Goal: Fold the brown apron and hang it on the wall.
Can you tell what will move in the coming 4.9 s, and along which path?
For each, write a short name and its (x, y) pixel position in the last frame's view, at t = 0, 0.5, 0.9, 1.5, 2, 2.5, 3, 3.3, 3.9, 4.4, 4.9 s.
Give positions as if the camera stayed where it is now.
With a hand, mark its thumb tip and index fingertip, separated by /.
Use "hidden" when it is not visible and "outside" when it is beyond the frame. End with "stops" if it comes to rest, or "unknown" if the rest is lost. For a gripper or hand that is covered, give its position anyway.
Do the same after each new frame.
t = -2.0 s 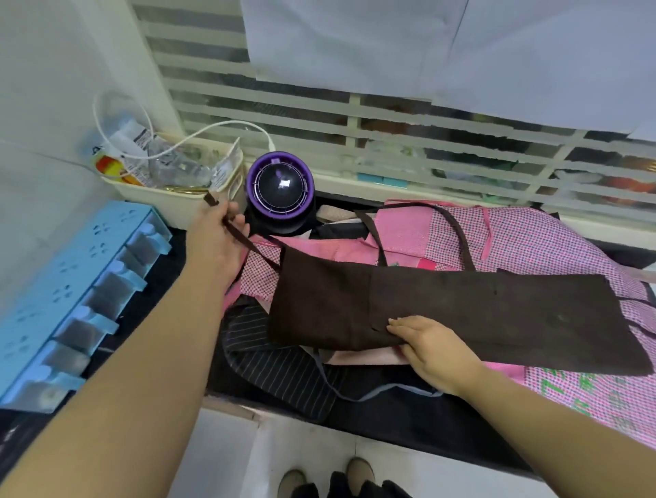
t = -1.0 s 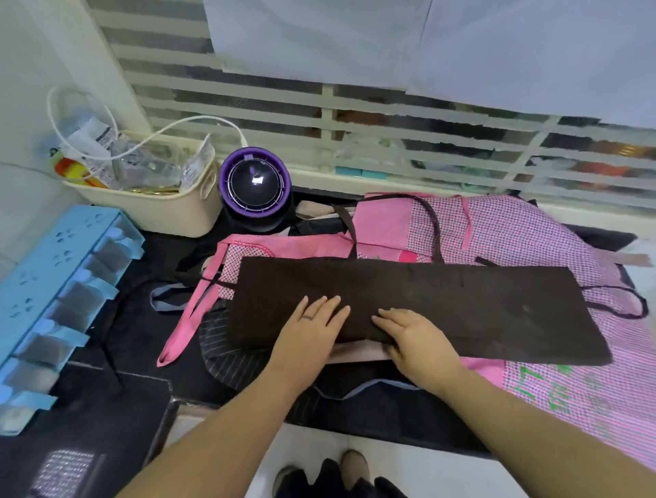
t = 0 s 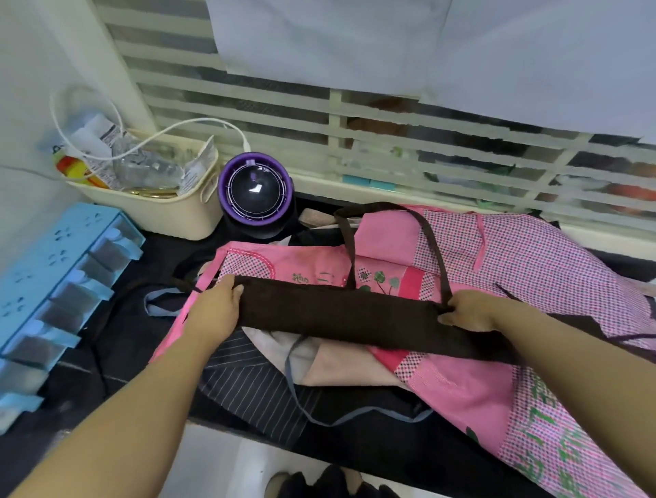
brown apron: (390, 320) (406, 317) (414, 320) (405, 318) (399, 322) (404, 321) (409, 313) (412, 308) (372, 315) (352, 316) (367, 323)
left hand: (237, 283)/(233, 295) (301, 277)/(306, 254) (426, 333)/(411, 293) (426, 335)/(408, 292) (420, 330)/(408, 293) (416, 331)/(407, 294) (419, 331)/(411, 294) (426, 360)/(424, 326) (325, 311)/(320, 282) (296, 292)/(296, 290) (275, 299)/(289, 298)
right hand: (438, 314)/(445, 314) (442, 304)/(448, 312) (466, 314)/(491, 315) (533, 310)/(529, 291) (515, 336)/(513, 325) (523, 330)/(520, 333) (459, 304)/(461, 300) (445, 298)/(437, 307) (396, 393)/(387, 358) (393, 352)/(366, 334) (306, 336)/(314, 287)

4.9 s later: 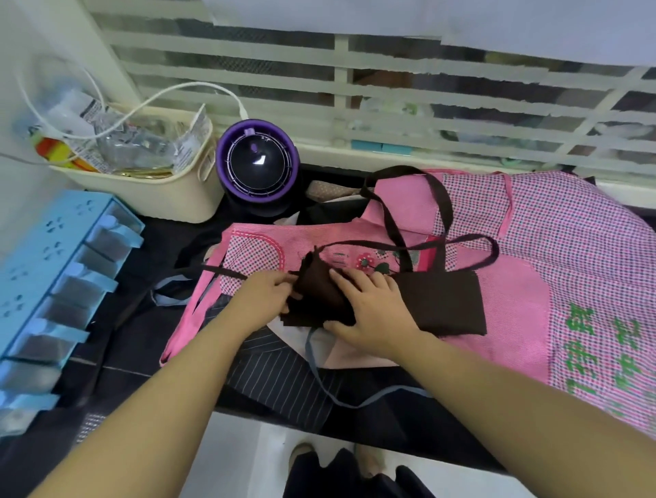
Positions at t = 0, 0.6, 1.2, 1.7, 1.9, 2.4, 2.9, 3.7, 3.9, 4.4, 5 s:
brown apron: (390, 300) (385, 302) (374, 302) (374, 301) (381, 302) (381, 295) (384, 291) (339, 293) (338, 297) (344, 282) (532, 119)
left hand: (289, 280)/(304, 279) (292, 283)/(288, 274) (205, 267)/(214, 259) (199, 254)/(173, 237) (333, 285)/(342, 255) (389, 335)/(385, 287) (386, 344)/(382, 292) (300, 307)/(305, 293) (312, 266)/(303, 278) (330, 272)/(307, 255) (421, 210)/(427, 209)
right hand: (325, 318)/(330, 265) (324, 323)/(326, 300) (361, 317)/(349, 284) (361, 318)/(348, 281) (361, 319)/(349, 282) (443, 289)/(438, 283) (415, 291)/(411, 291) (334, 325)/(339, 283) (323, 329)/(340, 280) (371, 293)/(387, 256) (504, 127)/(487, 111)

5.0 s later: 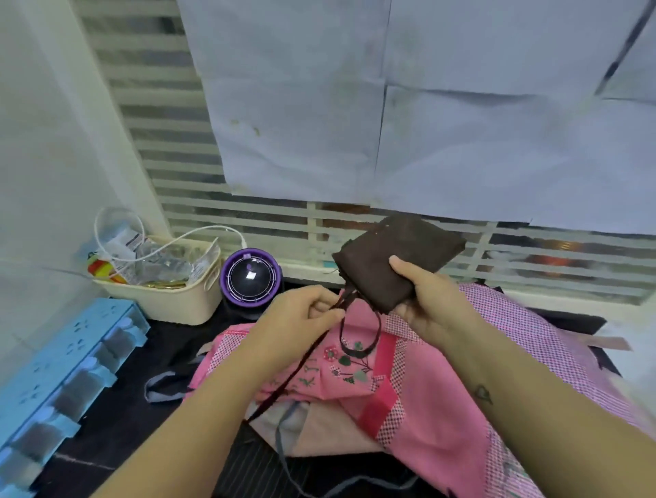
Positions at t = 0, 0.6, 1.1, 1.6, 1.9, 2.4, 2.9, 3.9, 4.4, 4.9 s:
brown apron: (398, 259) (424, 189) (434, 150) (438, 145) (428, 158) (441, 157) (437, 154) (409, 164) (379, 191) (408, 182)
left hand: (344, 308)/(348, 308) (369, 177)/(393, 193) (384, 111)/(402, 136) (361, 126)/(370, 131) (344, 140)/(359, 138) (356, 95)/(364, 108) (397, 98)/(397, 132) (404, 195)/(424, 78) (366, 157)/(374, 132) (417, 117)/(390, 73)
right hand: (386, 262)/(381, 253) (428, 185)/(444, 155) (470, 145)/(409, 147) (470, 148)/(425, 147) (483, 160)/(442, 154) (476, 170)/(454, 162) (427, 170)/(428, 165) (412, 179)/(410, 169) (413, 177)/(421, 108) (415, 117)/(399, 112)

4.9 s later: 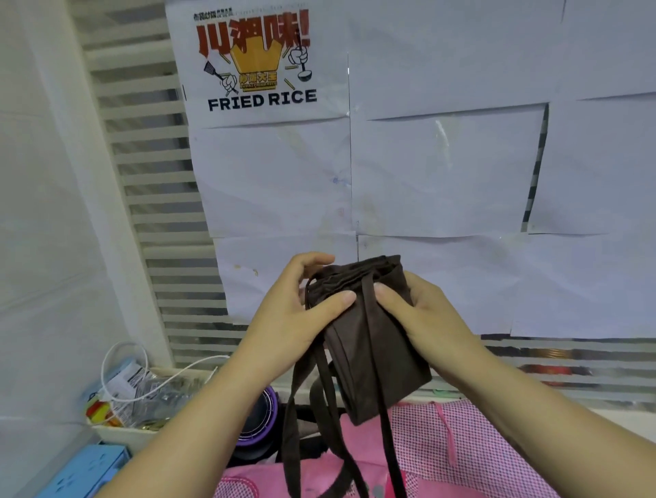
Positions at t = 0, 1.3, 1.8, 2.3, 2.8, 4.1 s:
brown apron: (369, 334) (385, 313) (379, 319) (363, 321) (347, 324) (336, 307)
left hand: (365, 291)/(343, 259) (342, 273)/(366, 281) (357, 288)/(353, 270) (352, 289)/(362, 275) (334, 308)/(354, 296) (315, 275)/(323, 259)
right hand: (369, 281)/(358, 275) (398, 264)/(382, 266) (386, 271)/(372, 273) (385, 276)/(392, 263) (387, 272)/(377, 277) (380, 280)/(397, 307)

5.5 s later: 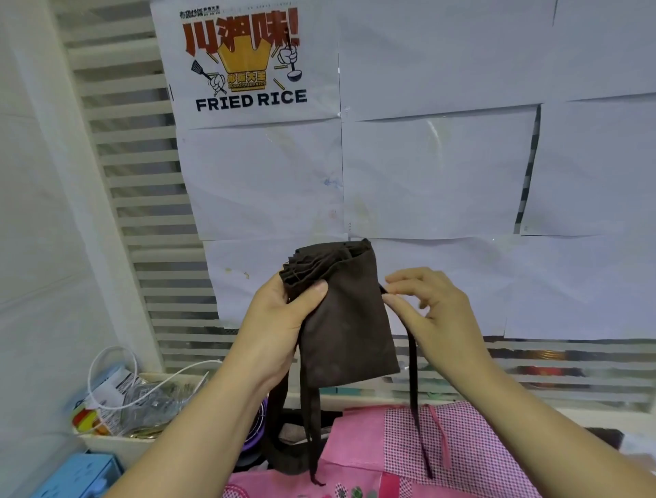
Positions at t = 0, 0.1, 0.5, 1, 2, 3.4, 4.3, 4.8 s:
brown apron: (341, 313) (342, 313) (345, 310) (384, 313) (398, 320) (428, 286) (411, 286) (412, 281)
left hand: (325, 284)/(330, 264) (326, 284)/(330, 265) (326, 276)/(330, 257) (354, 340)/(350, 308) (321, 326)/(322, 327) (352, 340)/(362, 338) (363, 320)/(365, 314) (374, 311)/(366, 328)
right hand: (382, 294)/(376, 293) (381, 296)/(376, 295) (377, 274)/(361, 303) (380, 298)/(375, 294) (394, 310)/(373, 305) (443, 284)/(407, 271) (412, 274)/(396, 264) (419, 273)/(397, 256)

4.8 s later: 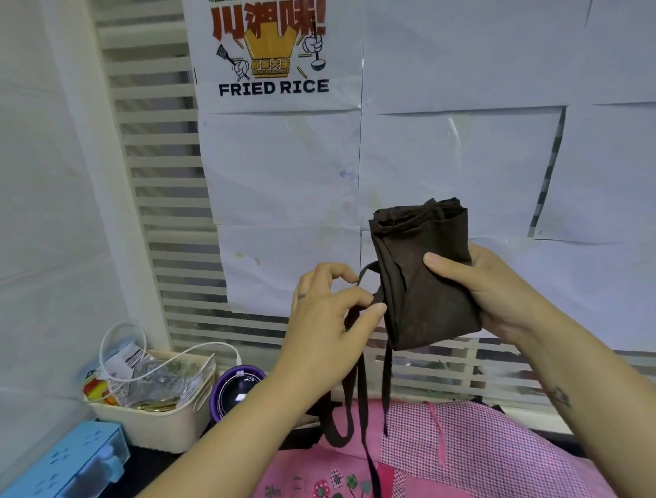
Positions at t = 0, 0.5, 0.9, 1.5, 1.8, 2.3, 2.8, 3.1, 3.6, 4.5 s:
brown apron: (423, 274) (417, 292) (403, 304) (384, 320) (396, 361) outside outside outside outside outside
left hand: (384, 301)/(375, 318) (341, 284)/(347, 300) (377, 314)/(391, 309) (387, 320)/(399, 327) (351, 350)/(333, 380) (369, 469)/outside outside outside outside outside
right hand: (432, 265)/(410, 250) (435, 287)/(398, 269) (415, 296)/(378, 284) (385, 302)/(365, 291) (389, 341)/(383, 335) outside outside outside outside outside

